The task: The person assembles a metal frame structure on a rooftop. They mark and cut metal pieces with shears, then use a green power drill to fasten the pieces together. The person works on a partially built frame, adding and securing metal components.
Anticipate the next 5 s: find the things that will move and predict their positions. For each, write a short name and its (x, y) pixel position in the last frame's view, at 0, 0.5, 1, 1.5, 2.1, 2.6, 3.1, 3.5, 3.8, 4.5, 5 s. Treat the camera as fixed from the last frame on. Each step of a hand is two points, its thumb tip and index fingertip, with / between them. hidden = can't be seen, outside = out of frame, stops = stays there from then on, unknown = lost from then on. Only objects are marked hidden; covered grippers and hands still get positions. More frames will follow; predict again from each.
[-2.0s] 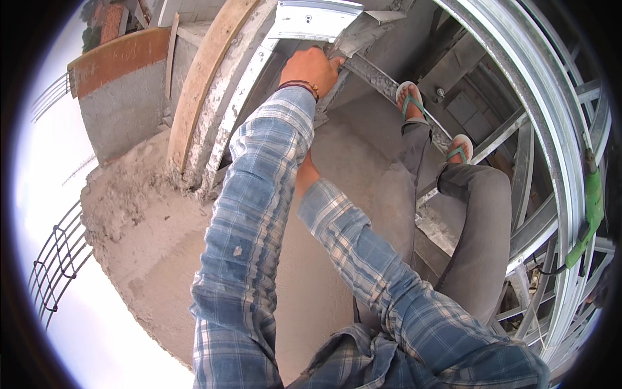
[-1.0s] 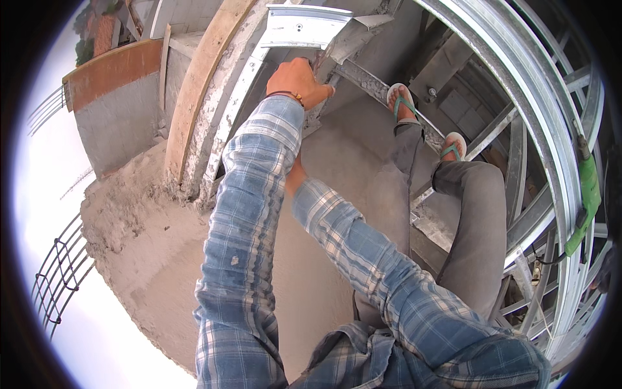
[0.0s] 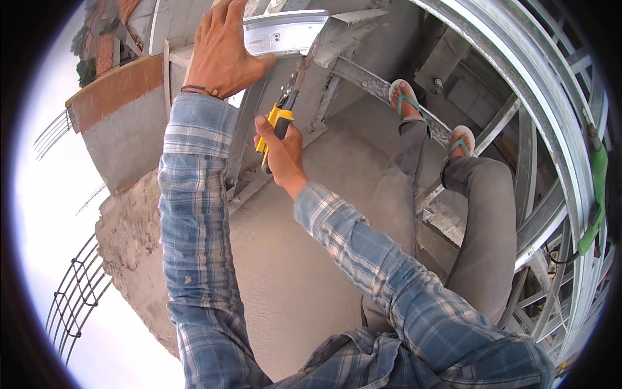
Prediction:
yellow-handled tin snips: (283, 110) (273, 107) (286, 109) (296, 110) (298, 107) (298, 109) (293, 103) (292, 101) (289, 97) (300, 100) (293, 91)
short silver metal channel piece: (280, 33) (291, 29) (297, 34) (295, 33) (297, 33) (294, 33) (301, 30) (292, 33) (297, 29) stops
left hand: (271, 37)/outside (279, 40)/(288, 8) (279, 57)/(291, 13) (276, 56)/(287, 14) (276, 60)/(288, 16) (273, 59)/(286, 19) (277, 59)/(292, 16) (270, 59)/(284, 17) (271, 55)/(289, 14) (264, 55)/(290, 13) (264, 57)/(288, 14)
right hand: (257, 128)/(263, 122) (249, 124)/(256, 115) (260, 127)/(265, 116) (273, 124)/(279, 115) (273, 127)/(283, 106) (271, 125)/(282, 118) (266, 120)/(280, 100) (272, 114)/(279, 92) (265, 112)/(278, 89) (271, 114)/(281, 105) (265, 101)/(272, 83)

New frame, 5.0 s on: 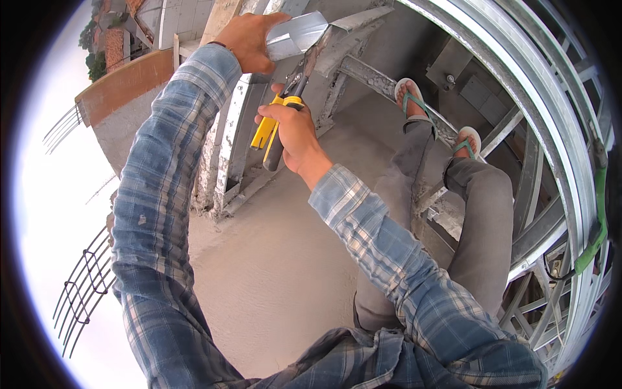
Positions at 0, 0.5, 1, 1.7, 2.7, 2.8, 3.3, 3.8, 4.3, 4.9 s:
yellow-handled tin snips: (290, 98) (284, 100) (290, 104) (284, 114) (283, 127) (315, 145) (470, 188) (473, 186) (471, 186) (455, 169)
short silver metal channel piece: (294, 35) (290, 37) (281, 28) (279, 39) (221, 14) (222, 51) (352, 161) (368, 111) (191, 175) (187, 179)
left hand: (262, 64)/(285, 20) (262, 66)/(281, 22) (243, 60)/(276, 21) (247, 60)/(268, 39) (251, 34)/(237, 17) (243, 59)/(240, 43) (339, 148)/(350, 151) (388, 126)/(348, 113) (212, 178)/(179, 181) (200, 180)/(180, 179)
right hand: (262, 110)/(271, 89) (257, 109)/(271, 97) (266, 124)/(274, 103) (262, 138)/(268, 113) (281, 144)/(251, 131) (310, 172)/(284, 154) (465, 215)/(453, 179) (480, 204)/(458, 172) (478, 202)/(455, 172) (439, 194)/(429, 166)

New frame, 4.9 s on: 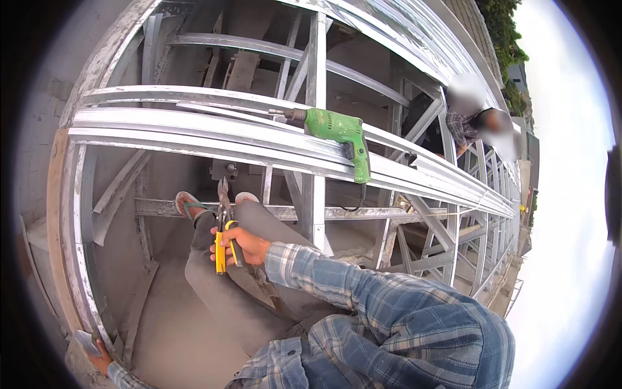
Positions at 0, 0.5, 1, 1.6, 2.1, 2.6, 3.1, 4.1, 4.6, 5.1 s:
yellow-handled tin snips: (225, 223) (231, 223) (233, 222) (274, 225) (306, 276) (306, 286) (307, 284) (303, 291) (302, 291) (358, 230)
short silver metal channel piece: (87, 343) (77, 321) (66, 287) (188, 277) (257, 304) (264, 315) (264, 334) (259, 334) (263, 356) (238, 315)
left hand: (96, 341)/(82, 345) (94, 332)/(79, 337) (65, 302)/(67, 291) (178, 293)/(185, 269) (266, 331)/(259, 271) (261, 336)/(267, 283) (251, 353)/(261, 300) (250, 351)/(247, 312) (254, 370)/(254, 336) (230, 329)/(236, 295)
right hand: (223, 243)/(212, 233) (224, 241)/(220, 232) (236, 234)/(224, 225) (287, 261)/(257, 230) (303, 291)/(297, 266) (304, 294)/(301, 265) (305, 289)/(310, 263) (297, 291)/(295, 271) (287, 292)/(286, 273) (346, 251)/(356, 222)

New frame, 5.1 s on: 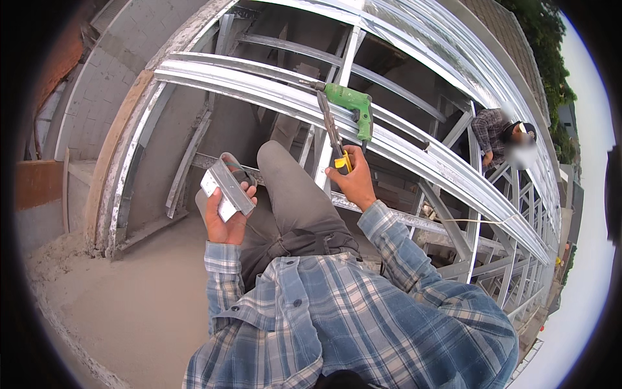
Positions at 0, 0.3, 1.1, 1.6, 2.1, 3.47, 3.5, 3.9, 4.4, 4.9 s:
yellow-handled tin snips: (337, 148) (391, 165) (144, 152) (105, 167) (107, 166) (106, 166) (106, 166) (106, 166) (107, 165) (106, 145)
short silver metal channel piece: (226, 190) (222, 205) (234, 202) (234, 214) (233, 214) (183, 137) (184, 138) (143, 169) (116, 189) (106, 171)
left hand: (215, 191)/(232, 179) (211, 207)/(225, 195) (228, 199)/(239, 191) (229, 217)/(242, 205) (226, 217)/(241, 205) (191, 144)/(179, 140) (195, 144)/(178, 140) (160, 174)/(132, 174) (129, 195)/(108, 193) (116, 179)/(98, 173)
right hand: (329, 171)/(342, 153) (389, 184)/(400, 169) (162, 153)/(151, 135) (118, 167)/(105, 158) (121, 162)/(104, 152) (191, 135)/(188, 135) (193, 134)/(189, 134) (144, 122)/(146, 114) (119, 157)/(111, 147) (112, 147)/(116, 138)

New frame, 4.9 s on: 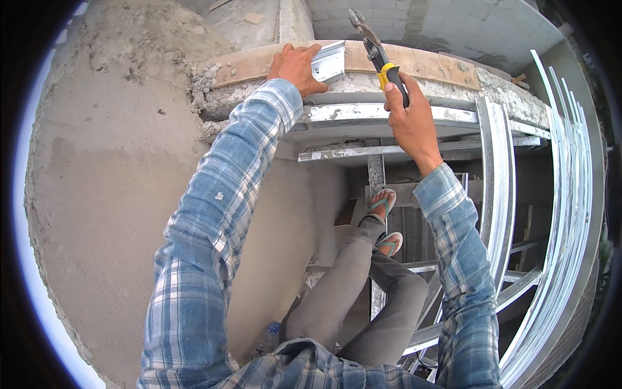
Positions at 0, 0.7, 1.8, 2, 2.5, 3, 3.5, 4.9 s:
yellow-handled tin snips: (382, 64) (378, 56) (365, 33) (362, 43) (382, 24) (377, 57) (373, 46) (393, 93)
short silver metal channel piece: (328, 62) (328, 61) (331, 61) (333, 62) (332, 60) (336, 59) (333, 58) (341, 53)
left hand: (324, 87)/(317, 47) (318, 85)/(314, 50) (319, 87)/(317, 52) (319, 88)/(317, 53) (320, 87)/(317, 52) (323, 88)/(319, 54) (319, 85)/(313, 54) (338, 74)/(322, 45)
right hand: (388, 84)/(396, 77) (380, 81)/(388, 69) (383, 66)/(385, 36) (386, 69)/(381, 44) (393, 57)/(397, 32) (398, 84)/(396, 62) (387, 72)/(390, 49) (399, 125)/(410, 102)

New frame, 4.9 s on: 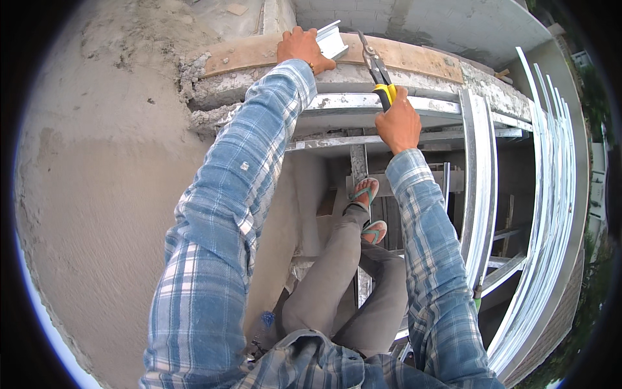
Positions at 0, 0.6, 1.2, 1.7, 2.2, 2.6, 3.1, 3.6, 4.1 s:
yellow-handled tin snips: (381, 82) (377, 60) (382, 51) (377, 57) (380, 60) (430, 185) (409, 284) (409, 265) (405, 215)
short silver metal channel piece: (329, 42) (329, 39) (332, 35) (334, 35) (334, 36) (326, 39) (316, 44) (316, 38) (377, 183)
left hand: (326, 62)/(311, 34) (328, 60)/(311, 29) (331, 57)/(313, 26) (333, 58)/(314, 29) (332, 55)/(310, 32) (331, 64)/(308, 28) outside/(290, 11) (325, 61)/(308, 22) (379, 178)/(379, 176)
right hand: (385, 112)/(397, 90) (386, 86)/(394, 66) (388, 83)/(397, 62) (388, 89)/(394, 66) (392, 88)/(395, 66) (413, 212)/(427, 194) (391, 305)/(403, 293) (393, 284)/(407, 272) (395, 218)/(390, 214)

